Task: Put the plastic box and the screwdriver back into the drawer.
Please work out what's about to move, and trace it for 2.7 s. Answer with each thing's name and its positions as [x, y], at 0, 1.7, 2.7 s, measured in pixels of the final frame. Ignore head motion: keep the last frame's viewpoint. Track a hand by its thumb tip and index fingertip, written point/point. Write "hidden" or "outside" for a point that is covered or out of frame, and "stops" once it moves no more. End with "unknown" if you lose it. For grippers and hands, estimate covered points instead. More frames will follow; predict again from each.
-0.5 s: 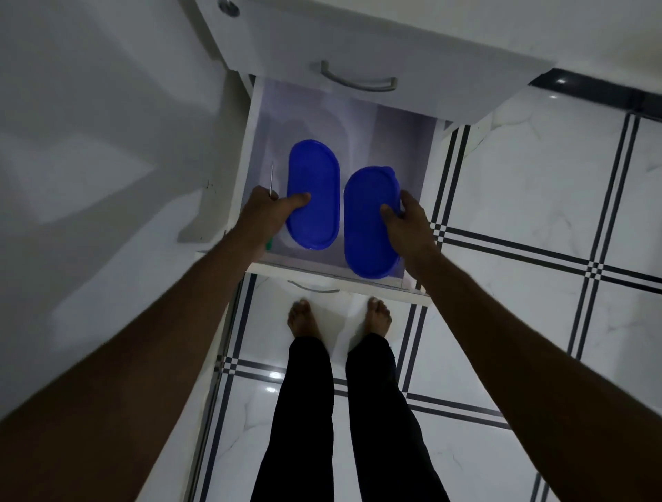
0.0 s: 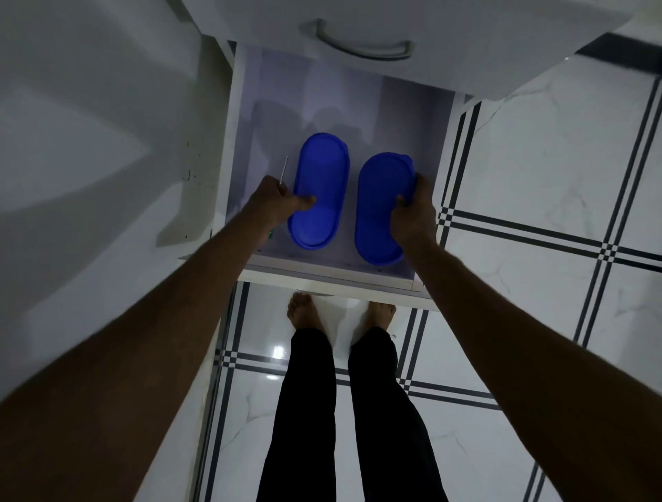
green-handled screwdriver: [281, 180] [284, 198] hidden
white drawer with metal handle: [326, 275] [320, 261] [345, 100]
left hand: [316, 199]/[291, 199] [257, 279]/[266, 272] [311, 119]/[312, 107]
right hand: [404, 203]/[408, 181] [322, 296]/[317, 290] [355, 157]/[378, 135]

